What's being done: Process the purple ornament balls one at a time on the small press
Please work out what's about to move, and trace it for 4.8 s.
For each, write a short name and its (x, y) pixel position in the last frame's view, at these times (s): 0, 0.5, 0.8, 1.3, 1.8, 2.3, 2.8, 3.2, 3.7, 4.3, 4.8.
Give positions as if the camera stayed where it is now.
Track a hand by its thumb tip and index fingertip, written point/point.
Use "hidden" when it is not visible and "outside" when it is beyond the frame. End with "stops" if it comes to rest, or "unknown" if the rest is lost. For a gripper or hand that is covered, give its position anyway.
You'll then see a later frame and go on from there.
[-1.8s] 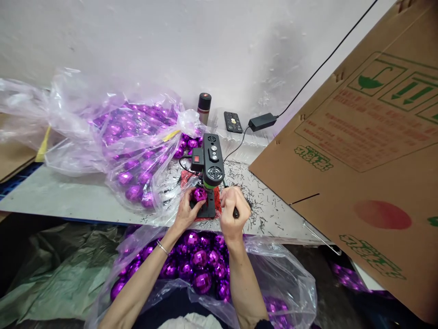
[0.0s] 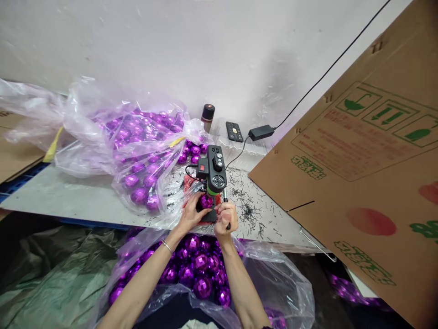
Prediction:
purple faceted ornament ball: (207, 201) (206, 201) (194, 242) hidden hidden hidden hidden hidden hidden hidden hidden
purple faceted ornament ball: hidden hidden hidden hidden hidden (179, 164) (184, 200) (200, 200) (204, 201) (194, 200) (203, 200)
black press lever handle: (227, 219) (238, 206) (234, 214) (233, 214) (232, 217) (233, 214) (239, 207) (239, 207) (238, 210) stops
left hand: (210, 208)/(205, 194) (210, 209)/(204, 194) (194, 250)/(195, 230) (183, 251)/(195, 238) unknown
right hand: (224, 215)/(217, 221) (237, 193)/(228, 210) (232, 202)/(223, 214) (231, 205)/(223, 218) (230, 206)/(222, 220) (231, 204)/(223, 218) (235, 194)/(228, 211) (235, 194)/(228, 209) (235, 197)/(227, 212) (235, 197)/(225, 204) (235, 199)/(224, 206)

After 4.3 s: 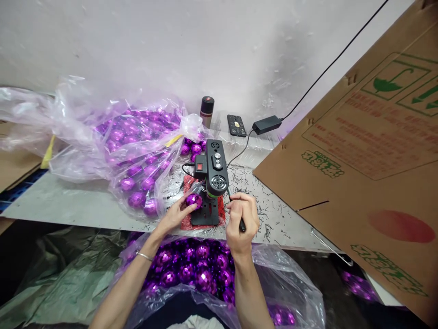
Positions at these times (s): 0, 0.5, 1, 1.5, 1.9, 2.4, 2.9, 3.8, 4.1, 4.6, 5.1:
purple faceted ornament ball: (194, 201) (204, 200) (206, 202) (206, 201) (197, 196) (196, 195) (206, 199) (208, 203) (207, 203) (208, 202) (200, 212)
black press lever handle: (240, 218) (238, 218) (236, 221) (236, 213) (235, 213) (235, 213) (235, 212) (229, 225) (228, 225) (225, 225) (240, 217)
left hand: (197, 202)/(196, 193) (208, 208)/(204, 192) (210, 209)/(204, 192) (209, 208)/(203, 192) (201, 202)/(195, 188) (196, 200)/(194, 188) (210, 207)/(204, 193) (210, 209)/(205, 194) (211, 209)/(205, 194) (210, 209)/(206, 195) (204, 220)/(198, 204)
right hand: (235, 203)/(224, 210) (235, 204)/(223, 213) (233, 207)/(222, 214) (224, 218)/(238, 203) (227, 218)/(236, 208) (235, 216)/(238, 211) (235, 218)/(239, 211) (229, 221)/(219, 227) (229, 222)/(218, 226) (226, 223)/(217, 227) (237, 203)/(228, 219)

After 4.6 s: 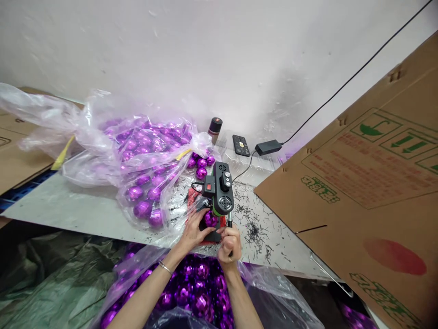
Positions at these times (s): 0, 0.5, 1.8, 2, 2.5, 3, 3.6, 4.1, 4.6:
purple faceted ornament ball: (211, 218) (202, 228) hidden hidden hidden hidden hidden hidden hidden
purple faceted ornament ball: hidden hidden (194, 166) (169, 173) (197, 218) (206, 217) (210, 218) stops
black press lever handle: (230, 245) (250, 233) (246, 236) (246, 235) (245, 231) (241, 233) (234, 245) (232, 245) (230, 237)
left hand: (212, 226)/(209, 211) (206, 238)/(201, 220) (198, 169)/(194, 166) (174, 172)/(173, 165) (198, 216)/(196, 207) (211, 224)/(205, 209) stops
right hand: (231, 242)/(221, 246) (245, 223)/(236, 239) (241, 230)/(230, 244) (241, 230)/(230, 243) (245, 223)/(235, 239) (242, 226)/(232, 239) (234, 238)/(224, 246) (233, 242)/(223, 246) (232, 238)/(223, 245)

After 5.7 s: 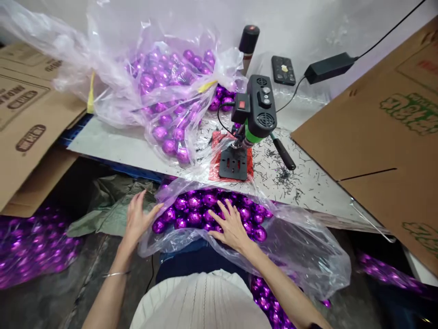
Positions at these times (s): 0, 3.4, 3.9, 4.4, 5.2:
open clear plastic bag of purple balls: (222, 221) (221, 225) (220, 224) (219, 229) (227, 225)
left hand: (161, 203)/(146, 190) (151, 210)/(151, 209) (147, 205)/(149, 203) (146, 206)/(136, 191) (217, 188)/(219, 173)
right hand: (210, 233)/(208, 212) (224, 215)/(223, 211) (203, 229)/(201, 208) (207, 264)/(208, 259) (251, 184)/(248, 178)

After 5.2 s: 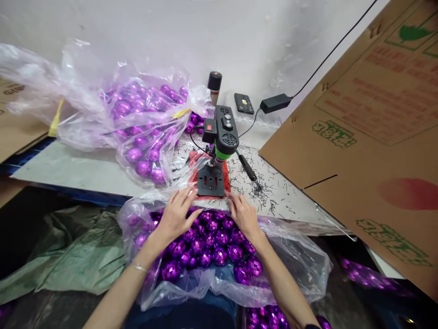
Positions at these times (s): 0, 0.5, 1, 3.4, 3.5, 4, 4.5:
left hand: (196, 206)/(196, 190) (202, 197)/(196, 181) (200, 198)/(197, 185) (194, 197)/(197, 193) (192, 203)/(199, 198) (181, 244)/(190, 239) (168, 234)/(163, 239)
right hand: (229, 200)/(227, 194) (229, 205)/(227, 212) (224, 148)/(222, 152) unknown

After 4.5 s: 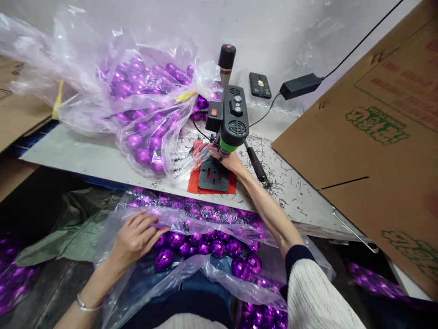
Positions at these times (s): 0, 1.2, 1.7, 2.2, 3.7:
open clear plastic bag of purple balls: (202, 245) (197, 248) (208, 241) (194, 241) (167, 237)
left hand: (165, 227)/(160, 231) (86, 239)/(81, 211) unknown
right hand: (208, 148)/(209, 149) (314, 259)/(311, 241) (252, 254)/(278, 230) (242, 257)/(239, 248) (195, 240)/(196, 245)

